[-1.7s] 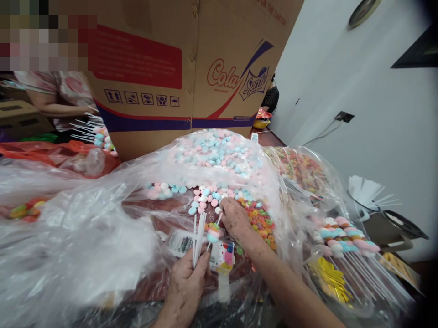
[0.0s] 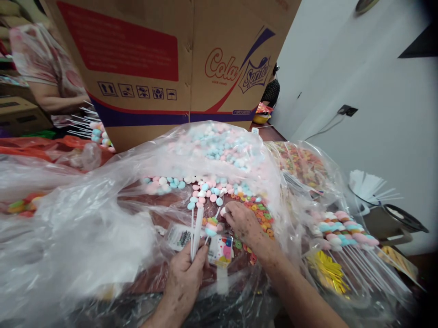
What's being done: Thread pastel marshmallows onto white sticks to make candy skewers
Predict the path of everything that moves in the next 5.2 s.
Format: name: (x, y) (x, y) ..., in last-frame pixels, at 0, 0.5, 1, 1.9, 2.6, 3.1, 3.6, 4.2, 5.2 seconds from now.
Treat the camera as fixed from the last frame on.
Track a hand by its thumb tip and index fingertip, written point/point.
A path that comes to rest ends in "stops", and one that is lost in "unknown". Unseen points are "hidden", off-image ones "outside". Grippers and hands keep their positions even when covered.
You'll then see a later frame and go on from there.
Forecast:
white and pink marshmallow pair: (223, 212) (221, 213) (229, 206) (223, 215) (212, 224) stops
left hand: (210, 245)/(206, 260) (209, 245)/(209, 252) (211, 247)/(213, 252) unknown
right hand: (227, 213)/(225, 216) (224, 215)/(220, 216) (230, 206)/(234, 203) (226, 217)/(216, 211) (219, 221)/(208, 214) (250, 214)/(245, 216) (249, 215)/(243, 217) (237, 201)/(232, 205) (228, 209)/(222, 211)

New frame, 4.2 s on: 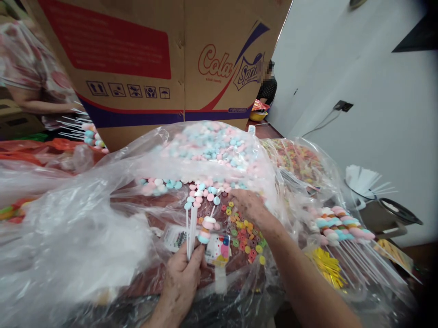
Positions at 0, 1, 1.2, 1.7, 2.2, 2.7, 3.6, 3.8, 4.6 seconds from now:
yellow gummy ring: hidden hidden (225, 204) (220, 213) (218, 216) (216, 215) stops
right hand: (235, 200)/(230, 204) (226, 208)/(220, 210) (225, 206)/(222, 205) (221, 215)/(215, 213) (220, 200)/(213, 199) (223, 207)/(217, 207) (231, 210)/(224, 211) (236, 208)/(231, 211) (230, 209)/(227, 213)

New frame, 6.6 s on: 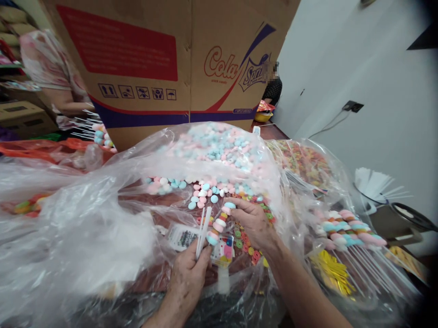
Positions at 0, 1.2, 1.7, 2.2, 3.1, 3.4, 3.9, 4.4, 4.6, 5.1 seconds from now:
marshmallow candy skewer: (218, 227) (216, 231) (263, 212) hidden hidden hidden hidden hidden hidden hidden
white and pink marshmallow pair: hidden (217, 228) (263, 211) hidden hidden hidden hidden hidden hidden hidden
blue and pink marshmallow pair: (229, 208) (222, 219) (267, 196) hidden hidden hidden hidden hidden hidden hidden
blue and white marshmallow pair: hidden hidden hidden hidden hidden hidden (213, 199) (213, 210) (217, 204) (220, 205)
right hand: (228, 210)/(223, 200) (223, 225)/(212, 215) (261, 215)/(263, 188) unknown

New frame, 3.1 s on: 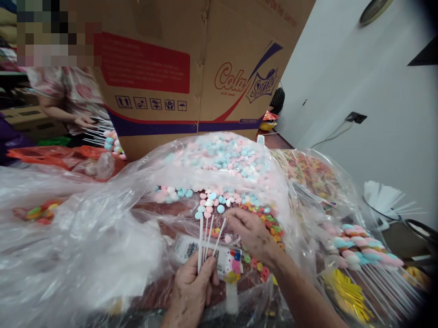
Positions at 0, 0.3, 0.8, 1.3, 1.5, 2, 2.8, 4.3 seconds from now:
blue and white marshmallow pair: hidden hidden (219, 209) (219, 220) (224, 214) (227, 215) (229, 213) (233, 214)
left hand: (217, 255)/(217, 263) (216, 254)/(216, 263) (217, 255)/(216, 265) (216, 255)/(215, 269) (216, 254)/(214, 270) (215, 254)/(215, 271) (216, 255)/(215, 268) (218, 256)/(216, 274)
right hand: (227, 218)/(224, 225) (233, 207)/(226, 204) (221, 209)/(219, 207) (223, 222)/(219, 221) (226, 216)/(224, 219) (234, 219)/(227, 218) (232, 215)/(229, 214) (235, 216)/(228, 215)

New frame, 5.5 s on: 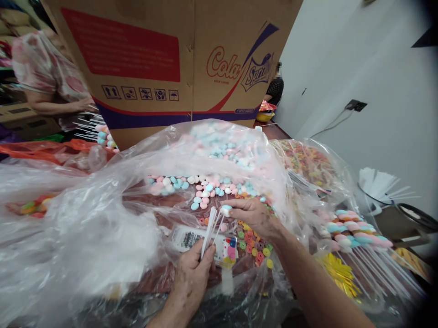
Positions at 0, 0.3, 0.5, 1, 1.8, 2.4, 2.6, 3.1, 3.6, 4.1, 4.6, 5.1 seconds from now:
bunch of white sticks: (209, 231) (208, 231) (208, 230) (204, 231) (203, 232) (204, 232) (205, 232) (210, 232) (210, 232) (208, 230) (194, 232) (194, 230)
marshmallow candy skewer: (218, 231) (217, 231) (216, 233) (214, 233) (214, 233) (214, 234) (215, 234) (219, 235) (218, 236) (216, 234) (206, 231) (206, 231)
blue and white marshmallow pair: (226, 210) (226, 217) (223, 224) (214, 234) (214, 234) (214, 234) (215, 235) (219, 236) (218, 237) (216, 235) (206, 233) (206, 234)
green gummy ring: hidden hidden hidden hidden hidden hidden hidden (231, 212) (227, 215) (220, 224) (207, 224) (207, 223)
left hand: (215, 247)/(213, 264) (214, 246)/(212, 266) (214, 246)/(212, 264) (212, 244)/(210, 263) (212, 245)/(210, 263) (214, 246)/(212, 263) (213, 246)/(212, 260) (215, 248)/(218, 257) (214, 248)/(215, 261) (212, 247)/(214, 260) (205, 241)/(206, 260) (207, 241)/(206, 255)
right hand: (227, 212)/(219, 204) (228, 220)/(217, 211) (223, 230)/(212, 226) (249, 205)/(242, 207) (240, 214)/(233, 215) (239, 216)/(232, 217) (241, 212)/(234, 212) (232, 211)/(233, 207) (231, 215)/(227, 210) (222, 222)/(217, 218) (212, 203)/(207, 201) (225, 202)/(222, 203)

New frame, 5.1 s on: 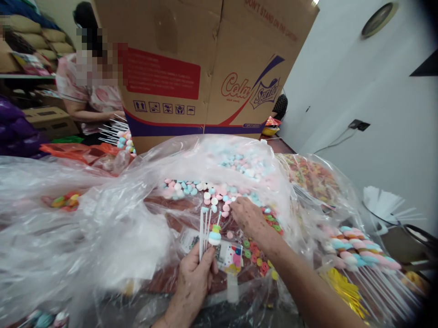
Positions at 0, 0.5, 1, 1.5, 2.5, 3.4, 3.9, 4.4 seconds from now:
right hand: (232, 210)/(229, 212) (223, 218)/(219, 214) (242, 208)/(238, 213) (226, 212)/(222, 216) (227, 219)/(223, 220) (237, 212)/(235, 214) (229, 218)/(225, 218) (228, 227)/(224, 225)

